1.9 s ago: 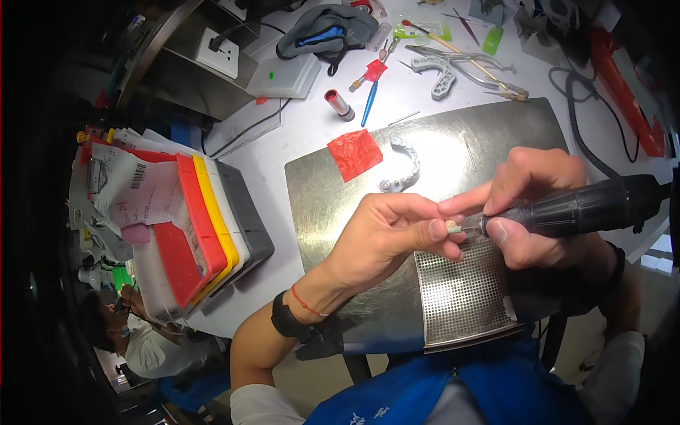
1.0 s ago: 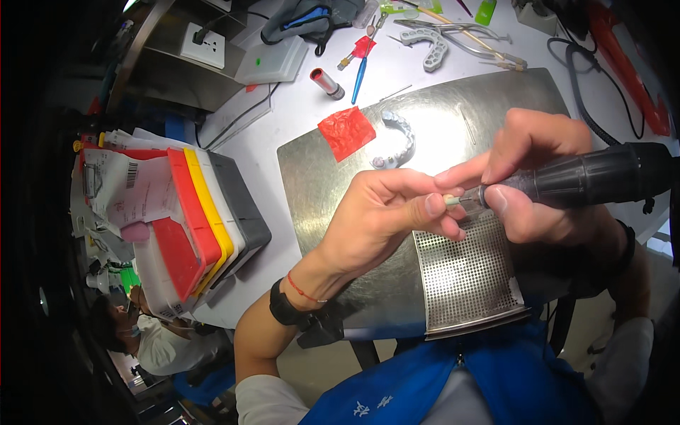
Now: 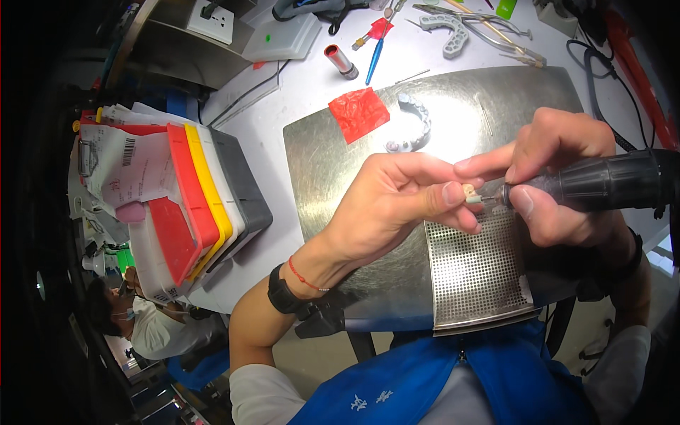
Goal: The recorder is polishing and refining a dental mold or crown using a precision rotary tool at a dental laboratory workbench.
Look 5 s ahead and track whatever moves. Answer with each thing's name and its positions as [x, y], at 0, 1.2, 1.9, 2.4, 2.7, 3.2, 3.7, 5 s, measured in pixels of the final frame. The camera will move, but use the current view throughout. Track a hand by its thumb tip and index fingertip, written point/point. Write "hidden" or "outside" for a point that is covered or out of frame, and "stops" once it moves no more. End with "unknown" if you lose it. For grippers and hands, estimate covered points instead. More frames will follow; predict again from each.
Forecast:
black rotary handpiece: [593, 184] [591, 172] [596, 169] [588, 174] [584, 175] [587, 176] [580, 169] [571, 172]
right hand: [521, 195]/[523, 186] [526, 173]/[530, 165] [526, 175]/[532, 170] [529, 181]/[533, 173] [526, 183]/[527, 174] [526, 185]/[531, 173] [528, 183]/[532, 171] [521, 167]/[529, 160]

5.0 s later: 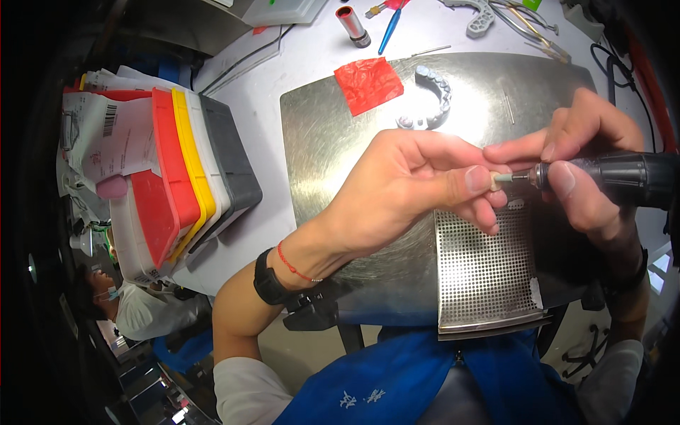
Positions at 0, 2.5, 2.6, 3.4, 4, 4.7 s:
black rotary handpiece: [614, 177] hidden hidden [536, 123] hidden hidden
tooth-coloured dental crown: [495, 182] [432, 95] [432, 95] [426, 82] [445, 95] [424, 94]
blue-grey lower dental model with thick base: [433, 101] [432, 106] [435, 104] [410, 96] [418, 99] [405, 109]
light grey upper dental model with thin base: [476, 13] [476, 13] [476, 13] [482, 16] [457, 48] [435, 66]
left hand: [478, 174]/[496, 178] [432, 136]/[425, 96] [427, 138]/[422, 96] [423, 121]/[428, 93] [436, 145]/[428, 89] [427, 129]/[397, 62]
right hand: [558, 162]/[561, 155] [465, 106]/[457, 85] [465, 108]/[459, 87] [515, 28]/[483, 4] [480, 58]/[447, 38] [457, 119]/[412, 49]

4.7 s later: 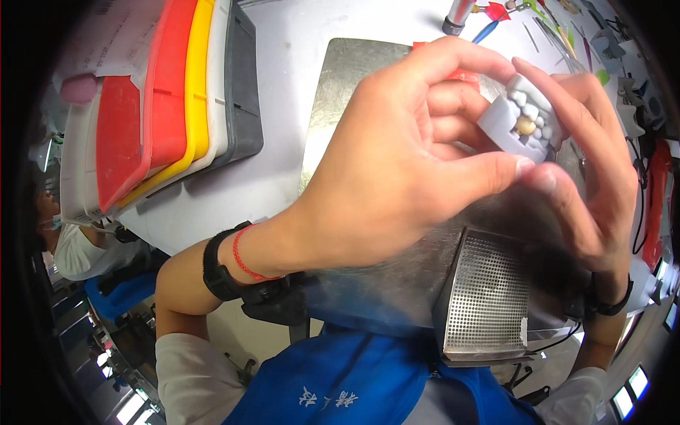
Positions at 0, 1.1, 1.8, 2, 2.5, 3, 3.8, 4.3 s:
tooth-coloured dental crown: [525, 126] [537, 169] [510, 140] [518, 147] [523, 170] [539, 192] hidden hidden
blue-grey lower dental model with thick base: [512, 134] [535, 192] [527, 175] [530, 180] [530, 197] [541, 217] [550, 218] [553, 230]
light grey upper dental model with thin base: [537, 104] [567, 150] [560, 128] [565, 133] [564, 154] [574, 172] [576, 171] [578, 184]
left hand: [527, 166]/[516, 82] [487, 182]/[546, 113] [509, 232]/[557, 144] [507, 227]/[549, 134] [512, 232]/[549, 144] [513, 222]/[544, 130] [519, 239]/[545, 154] [539, 255]/[547, 154]
right hand: [538, 165]/[525, 76] [555, 197]/[567, 112] [547, 217]/[569, 108] [547, 232]/[571, 110] [547, 211]/[565, 109] [556, 224]/[570, 124] [553, 216]/[564, 117] [559, 221]/[574, 129]

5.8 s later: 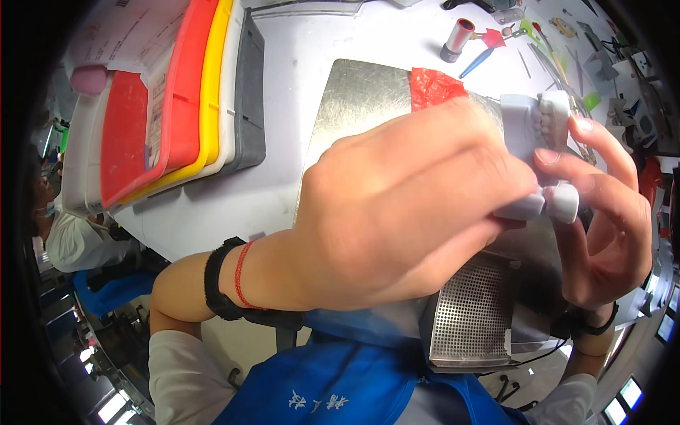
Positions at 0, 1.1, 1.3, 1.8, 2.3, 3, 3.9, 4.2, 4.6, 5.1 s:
tooth-coloured dental crown: hidden hidden hidden hidden hidden [524, 193] [513, 201] [511, 178] [505, 195] [534, 212]
blue-grey lower dental model with thick base: [520, 149] [558, 137] [567, 159] [572, 162] [520, 214] [511, 202] [523, 224] [531, 206] [523, 218] [526, 231]
light grey upper dental model with thin base: [556, 133] [626, 170] [642, 215] [638, 229] [556, 187] [535, 170] [535, 179] [539, 155] [533, 171] [548, 185]
left hand: [475, 204]/[497, 177] [485, 234]/[520, 226] [487, 226]/[515, 240] [486, 249]/[474, 260] [496, 249]/[520, 194] [512, 248]/[504, 161] [482, 256]/[532, 157] [498, 261]/[532, 132] [490, 259]/[530, 144] [502, 254]/[537, 155]
right hand: [560, 210]/[564, 174] [550, 256]/[580, 209] [552, 302]/[569, 241] [544, 269]/[568, 269] [564, 226]/[564, 165] [525, 269]/[535, 144] [539, 265]/[566, 166] [538, 266]/[557, 135] [545, 270]/[554, 150] [541, 252]/[563, 158]

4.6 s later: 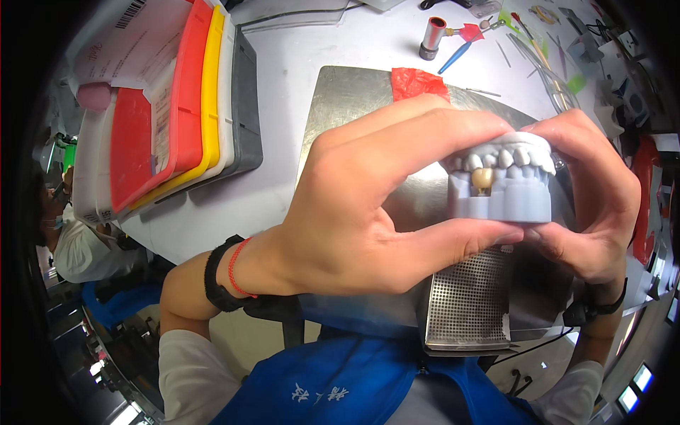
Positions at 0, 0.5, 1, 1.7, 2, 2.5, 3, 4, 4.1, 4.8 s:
tooth-coloured dental crown: [482, 177] [512, 191] [514, 201] [507, 192] [504, 160] [510, 177] [266, 252] [82, 303] [81, 298] [60, 220]
blue-grey lower dental model with thick base: [501, 198] [506, 210] [504, 219] [500, 210] [490, 169] [493, 182] [461, 151] [88, 302] [86, 297] [63, 194]
light grey upper dental model with thin base: [508, 152] [523, 164] [533, 175] [521, 163] [525, 143] [527, 160] [492, 128] [75, 299] [74, 294] [56, 192]
left hand: [473, 240]/[498, 126] [483, 233]/[500, 133] [483, 241]/[508, 145] [495, 233]/[506, 121] [494, 218]/[499, 170] [489, 234]/[502, 168] [477, 214]/[470, 168] [121, 317]/[118, 293] [126, 311]/[125, 288] [224, 266]/[234, 262]
right hand: [530, 249]/[530, 132] [527, 233]/[538, 138] [526, 227]/[538, 141] [543, 215]/[542, 140] [524, 222]/[547, 130] [550, 217]/[528, 135] [534, 194]/[523, 128] [97, 304]/[70, 304] [93, 298]/[68, 300] [68, 191]/[51, 197]

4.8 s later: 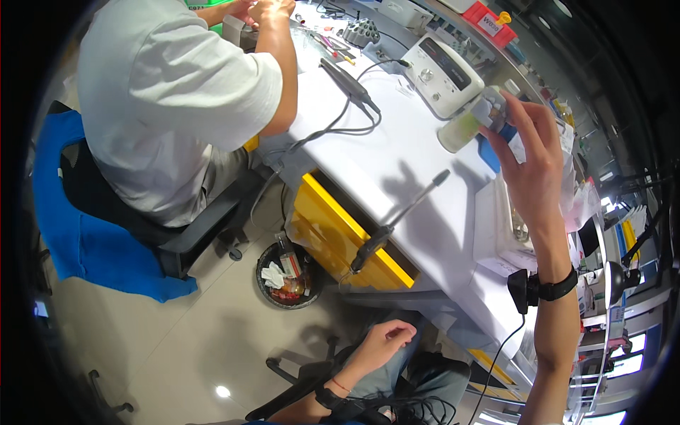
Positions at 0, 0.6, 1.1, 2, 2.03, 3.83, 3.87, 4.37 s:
tooth-coloured dental crown: [522, 158] [450, 58] hidden hidden hidden hidden hidden hidden
blue-grey lower dental model with thick base: [483, 113] [441, 59] [441, 50] [454, 52] [453, 52] hidden hidden hidden
light grey upper dental model with thin base: [496, 104] [454, 50] [451, 41] [464, 42] [464, 42] hidden hidden hidden
left hand: [412, 333]/[414, 332] [406, 321]/[407, 325] [409, 321]/[411, 324] [410, 318]/[409, 324] [409, 318]/[409, 323] [407, 311]/[410, 316] [406, 314]/[409, 320] [416, 318]/[411, 331]
right hand: [490, 133]/[502, 94] [454, 79]/[454, 38] [452, 70]/[451, 32] [460, 69]/[472, 39] [459, 69]/[472, 39] [467, 149]/[472, 132] [468, 160]/[472, 144] [441, 209]/[440, 208]

